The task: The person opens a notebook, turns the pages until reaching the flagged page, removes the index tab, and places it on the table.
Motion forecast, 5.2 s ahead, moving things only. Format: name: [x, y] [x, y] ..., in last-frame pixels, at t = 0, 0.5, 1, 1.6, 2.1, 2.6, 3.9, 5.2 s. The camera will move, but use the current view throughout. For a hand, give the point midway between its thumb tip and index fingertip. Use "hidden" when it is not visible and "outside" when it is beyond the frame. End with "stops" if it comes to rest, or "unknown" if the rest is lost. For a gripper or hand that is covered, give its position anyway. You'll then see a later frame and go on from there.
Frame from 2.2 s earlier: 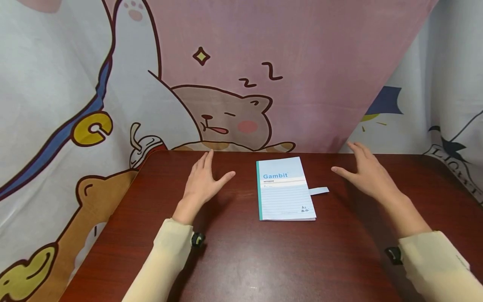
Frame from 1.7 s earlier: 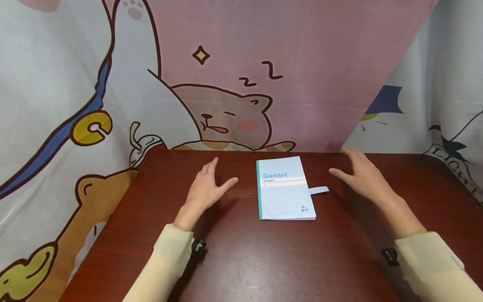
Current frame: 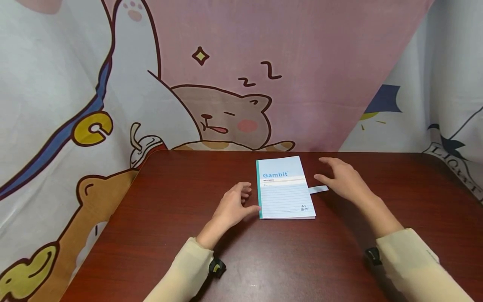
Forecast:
left hand: [261, 196] [267, 206] [269, 210] [267, 208] [266, 206] [266, 205] [271, 204] [275, 203]
right hand: [323, 168] [318, 171] [314, 176] [310, 181] [310, 178] [311, 174] [305, 161] [290, 158]

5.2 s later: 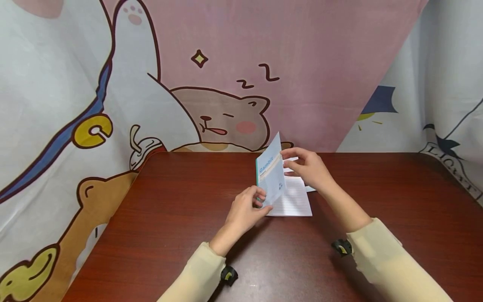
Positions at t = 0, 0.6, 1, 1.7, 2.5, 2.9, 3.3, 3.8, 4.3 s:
light blue Gambit notebook with lined pages: [277, 182] [278, 184] [277, 184] [270, 184] [263, 184] [260, 183] stops
left hand: [274, 203] [268, 199] [261, 198] [245, 186] [226, 180] [220, 185] [218, 189] [213, 187] [216, 191]
right hand: [288, 159] [303, 156] [307, 158] [310, 161] [313, 161] [315, 160] [308, 165] [303, 166] [302, 166]

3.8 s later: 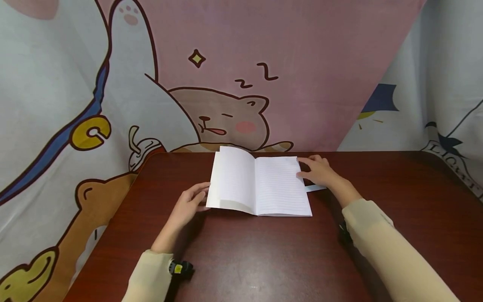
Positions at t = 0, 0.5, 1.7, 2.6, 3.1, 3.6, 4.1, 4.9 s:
right hand: [303, 166] [302, 165] [302, 167] [301, 166] [305, 163] [306, 163] [304, 159] [302, 152]

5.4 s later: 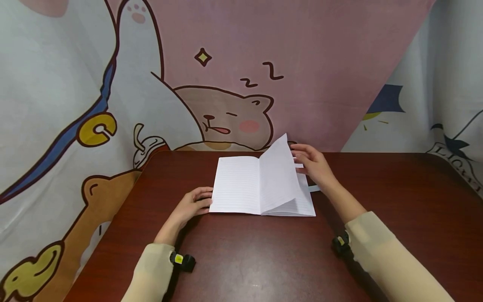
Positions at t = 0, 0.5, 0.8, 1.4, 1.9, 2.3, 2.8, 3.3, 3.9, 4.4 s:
right hand: [299, 150] [289, 155] [281, 159] [271, 173] [264, 181] [262, 184] [263, 179] [269, 170] [277, 165] [282, 162]

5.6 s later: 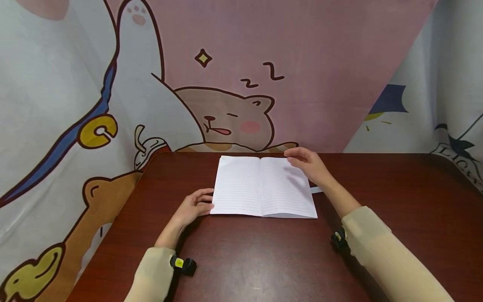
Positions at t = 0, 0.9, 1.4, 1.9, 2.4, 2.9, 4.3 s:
right hand: [292, 156] [297, 156] [301, 157] [304, 158] [307, 161] stops

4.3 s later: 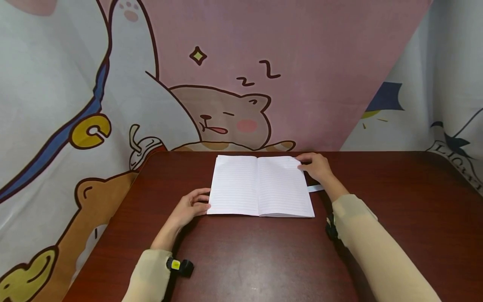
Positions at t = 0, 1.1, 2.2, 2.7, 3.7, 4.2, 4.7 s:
right hand: [304, 162] [306, 164] [307, 162] [306, 161] [297, 162] [295, 164] [291, 167]

